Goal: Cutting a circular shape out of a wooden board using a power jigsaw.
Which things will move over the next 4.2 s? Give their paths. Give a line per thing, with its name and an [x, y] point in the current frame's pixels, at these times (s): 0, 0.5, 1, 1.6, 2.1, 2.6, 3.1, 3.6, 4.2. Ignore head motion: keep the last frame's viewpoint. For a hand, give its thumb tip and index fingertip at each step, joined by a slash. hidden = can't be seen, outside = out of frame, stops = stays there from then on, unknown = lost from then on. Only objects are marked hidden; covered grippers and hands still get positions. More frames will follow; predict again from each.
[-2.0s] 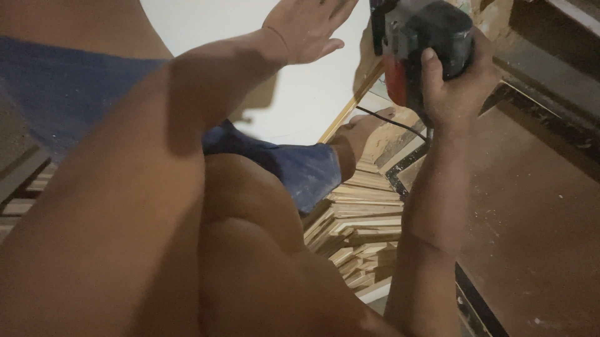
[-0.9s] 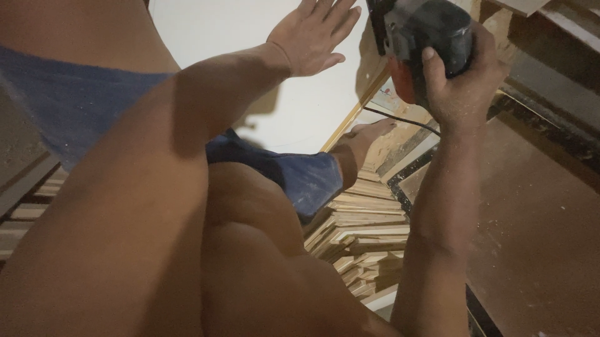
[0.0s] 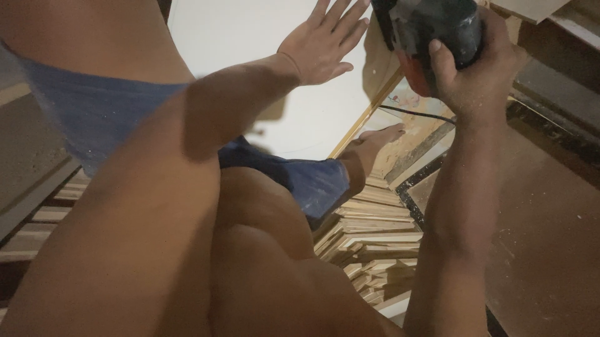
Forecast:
black and red power jigsaw: [431, 36] [433, 28] [429, 22] [427, 18] [426, 7] [423, 1] outside outside outside
left hand: [352, 68]/[369, 20] [353, 69]/[368, 21] [352, 71]/[365, 26] [352, 75]/[366, 33] [354, 79]/[366, 40] [354, 80]/[361, 45] [354, 80]/[355, 47] [342, 102]/[355, 75] [330, 120]/[341, 100]
right hand: [437, 43]/[468, 12] [438, 40]/[472, 3] [433, 27]/outside [434, 24]/outside [431, 21]/outside [424, 15]/outside unknown

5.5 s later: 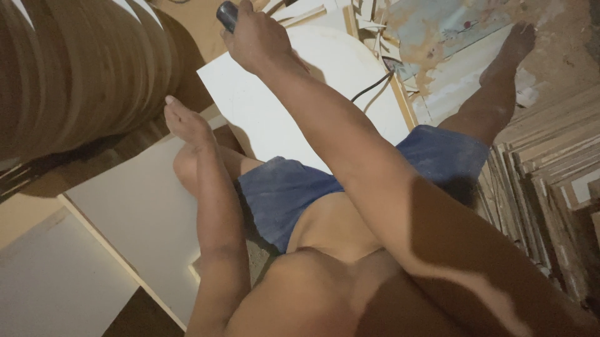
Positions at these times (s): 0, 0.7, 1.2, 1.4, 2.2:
black and red power jigsaw: [231, 19] [258, 48] [290, 53] [364, 48] [492, 83]
white wooden board: [305, 101] [287, 119] [297, 116] [300, 109] [317, 91]
left hand: [167, 100]/[185, 109] [197, 88]/[210, 99] [203, 97]/[220, 101] [228, 115]/[237, 120] [273, 109]/[277, 122]
right hand: [224, 30]/[243, 19] [228, 44]/[248, 4] [283, 42]/[285, 4] [367, 38]/outside [498, 83]/[529, 44]

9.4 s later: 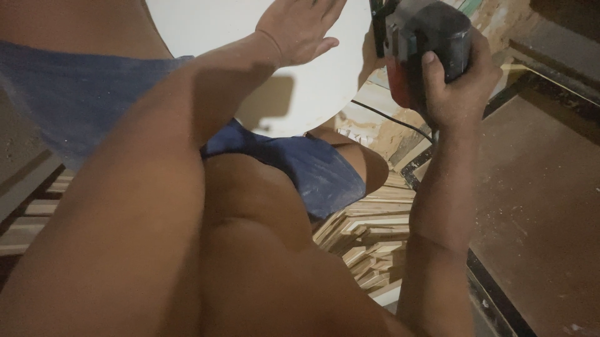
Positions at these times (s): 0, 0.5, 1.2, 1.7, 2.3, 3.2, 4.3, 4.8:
black and red power jigsaw: [423, 51] [424, 44] [428, 28] [428, 22] [428, 15] [428, 0] hidden hidden
left hand: [337, 44]/outside [335, 43]/outside [339, 44]/outside [339, 47]/outside [339, 49]/outside [341, 50]/outside [342, 55]/[341, 8] [342, 53]/[340, 13]
right hand: [432, 54]/[454, 29] [432, 50]/[461, 19] [436, 34]/[464, 2] [439, 26]/outside [435, 17]/outside [433, 2]/outside unknown

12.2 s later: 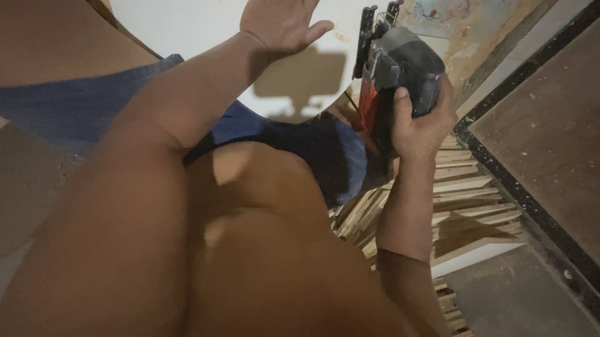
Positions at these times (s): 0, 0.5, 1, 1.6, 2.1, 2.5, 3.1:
black and red power jigsaw: [398, 77] [403, 67] [406, 58] [410, 43] [417, 31] [418, 23] [416, 10]
right hand: [406, 89]/[437, 68] [410, 81]/[441, 57] [414, 70]/[445, 45] [418, 58]/[451, 26] [425, 46]/[459, 11] [427, 38]/[463, 1] [429, 23]/outside

